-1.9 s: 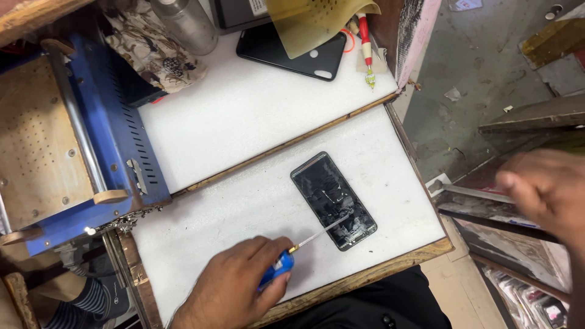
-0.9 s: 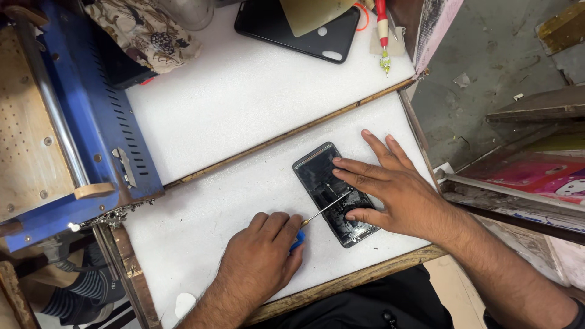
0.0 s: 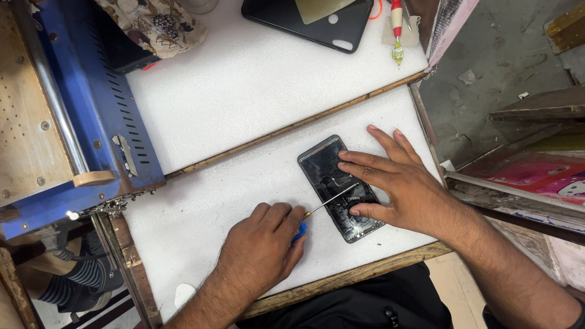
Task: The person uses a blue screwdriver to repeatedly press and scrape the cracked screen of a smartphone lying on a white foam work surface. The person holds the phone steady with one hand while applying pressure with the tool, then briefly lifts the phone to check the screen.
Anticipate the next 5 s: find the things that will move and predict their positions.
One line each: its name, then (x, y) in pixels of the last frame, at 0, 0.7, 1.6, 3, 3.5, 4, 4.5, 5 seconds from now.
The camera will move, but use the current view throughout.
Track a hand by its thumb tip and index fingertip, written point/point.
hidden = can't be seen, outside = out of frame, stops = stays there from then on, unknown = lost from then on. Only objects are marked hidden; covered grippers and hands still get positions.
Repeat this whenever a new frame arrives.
blue-handled screwdriver tool: (296, 227) (294, 223) (294, 223) (287, 246) (323, 302) (291, 285) (278, 219) (299, 206)
left hand: (302, 242)/(299, 211) (300, 238)/(297, 206) (299, 239)/(296, 207) (293, 262)/(291, 226) (330, 324)/(332, 278) (300, 303)/(305, 265) (285, 232)/(280, 195) (306, 219)/(303, 188)
right hand: (353, 217)/(341, 167) (353, 218)/(339, 167) (345, 220)/(329, 166) (352, 205)/(345, 174) (399, 289)/(410, 274) (485, 195)/(500, 198) (537, 115)/(537, 107) (352, 187)/(341, 143)

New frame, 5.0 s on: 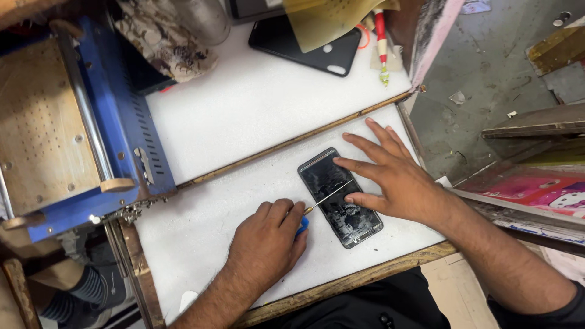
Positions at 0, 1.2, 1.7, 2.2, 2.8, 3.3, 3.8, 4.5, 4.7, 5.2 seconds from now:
blue-handled screwdriver tool: (297, 222) (295, 217) (294, 217) (293, 219) (279, 238) (290, 267) (317, 328) (327, 300) (325, 294) (297, 247)
left hand: (304, 235)/(300, 205) (302, 228)/(297, 201) (299, 230)/(295, 202) (298, 231)/(294, 205) (284, 253)/(287, 220) (299, 283)/(307, 249) outside/(331, 308) (328, 324)/(334, 284) (325, 316)/(331, 277) (303, 262)/(306, 227)
right hand: (347, 203)/(334, 162) (345, 203)/(334, 163) (345, 203)/(334, 163) (344, 204)/(333, 164) (345, 205)/(332, 158) (336, 267)/(328, 238) (401, 319)/(411, 301) (394, 290)/(412, 272) (423, 266)/(435, 253) (528, 146)/(523, 127)

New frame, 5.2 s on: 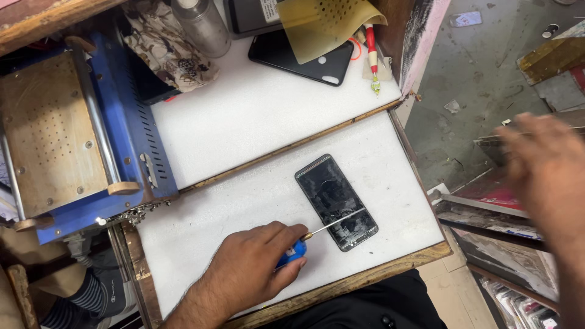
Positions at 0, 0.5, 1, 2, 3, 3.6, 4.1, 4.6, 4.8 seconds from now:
blue-handled screwdriver tool: (294, 249) (324, 255) (289, 226) (291, 212) (292, 211) (289, 209) (287, 213) (274, 227) (264, 237)
left hand: (300, 263)/(303, 230) (327, 270)/(330, 242) (293, 240)/(295, 208) (294, 225)/(294, 197) (296, 224)/(293, 195) (294, 225)/(290, 196) (287, 221)/(288, 196) (277, 242)/(281, 212) (267, 251)/(272, 220)
right hand: (516, 153)/(510, 135) (380, 240)/(378, 235) (434, 187)/(406, 170) (327, 258)/(326, 210) (327, 257)/(327, 208) (330, 230)/(327, 201) (319, 206)/(315, 174) (315, 211)/(312, 175) (319, 212)/(311, 171)

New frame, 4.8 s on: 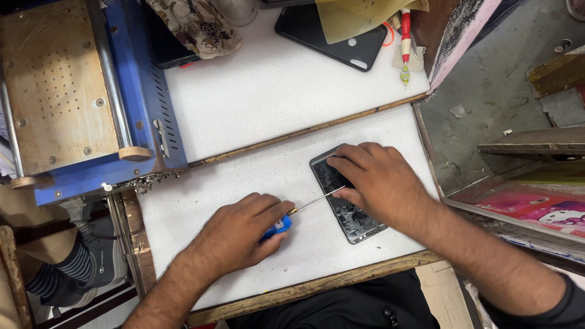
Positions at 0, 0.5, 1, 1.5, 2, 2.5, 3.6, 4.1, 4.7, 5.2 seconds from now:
blue-handled screwdriver tool: (280, 223) (285, 247) (318, 311) (297, 301) (312, 204) (314, 197) (315, 197) (281, 219) (280, 269) (315, 305)
left hand: (282, 238)/(289, 207) (288, 264)/(295, 229) (316, 316)/(332, 286) (297, 311)/(316, 276) (316, 218)/(319, 184) (315, 213)/(315, 182) (317, 208)/(316, 181) (286, 234)/(290, 197) (284, 285)/(289, 249) (313, 317)/(325, 281)
right hand: (338, 203)/(334, 161) (339, 246)/(328, 208) (403, 307)/(410, 290) (471, 294)/(472, 278) (502, 172)/(489, 160) (359, 192)/(354, 153) (358, 189)/(354, 151) (365, 183)/(349, 139) (412, 242)/(387, 212) (397, 297)/(396, 284)

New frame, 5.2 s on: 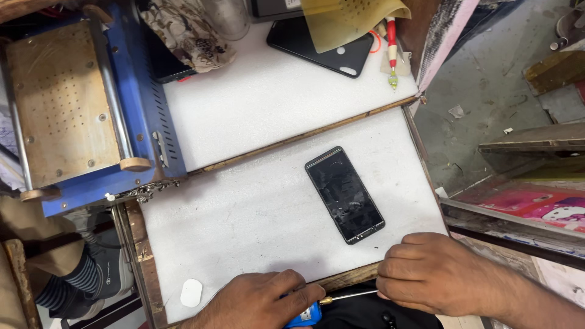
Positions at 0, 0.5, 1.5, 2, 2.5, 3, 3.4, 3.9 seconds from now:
blue-handled screwdriver tool: (308, 312) (229, 227) (227, 219) stops
black smartphone with cracked screen: (345, 196) (345, 196) (341, 194) (347, 198) (330, 196) (316, 201) (271, 209) (98, 228)
left hand: (305, 324)/(317, 287) (240, 238)/(227, 207) (328, 230)/(324, 203) (321, 230)/(319, 205) (312, 229)/(298, 200) (302, 234)/(289, 205) (262, 237)/(261, 214) (94, 256)/(64, 232)
right hand: (386, 301)/(385, 289) (488, 177)/(500, 164) (361, 193)/(355, 167) (349, 206)/(360, 157) (334, 200)/(338, 168) (316, 211)/(324, 178) (284, 232)/(288, 183) (300, 218)/(289, 189)

